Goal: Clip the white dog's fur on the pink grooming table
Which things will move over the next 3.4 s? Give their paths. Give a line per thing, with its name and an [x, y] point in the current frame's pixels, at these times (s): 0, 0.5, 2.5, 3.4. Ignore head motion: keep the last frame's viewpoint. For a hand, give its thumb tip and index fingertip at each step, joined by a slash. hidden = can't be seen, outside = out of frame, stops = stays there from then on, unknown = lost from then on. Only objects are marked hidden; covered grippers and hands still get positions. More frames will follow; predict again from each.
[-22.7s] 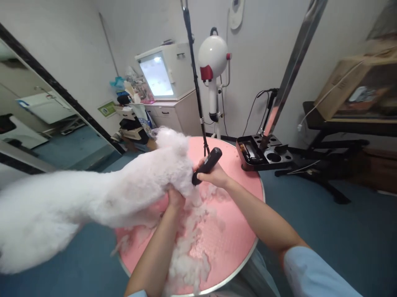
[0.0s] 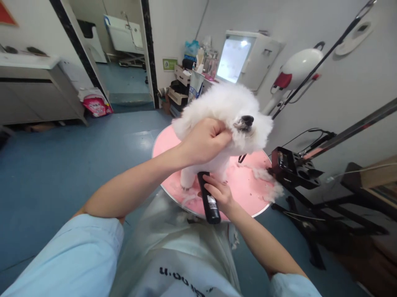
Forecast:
black electric hair clipper: [209, 198] [209, 189] [239, 164] [197, 181]
fluffy white dog: [216, 134] [217, 134] [217, 129] [216, 122]
left hand: [228, 133]/[214, 141] [221, 135]/[210, 144] [249, 129]/[237, 139] [257, 135]/[250, 144]
right hand: [202, 191]/[203, 185] [209, 188]/[204, 183] [213, 168]/[220, 152] [188, 179]/[189, 164]

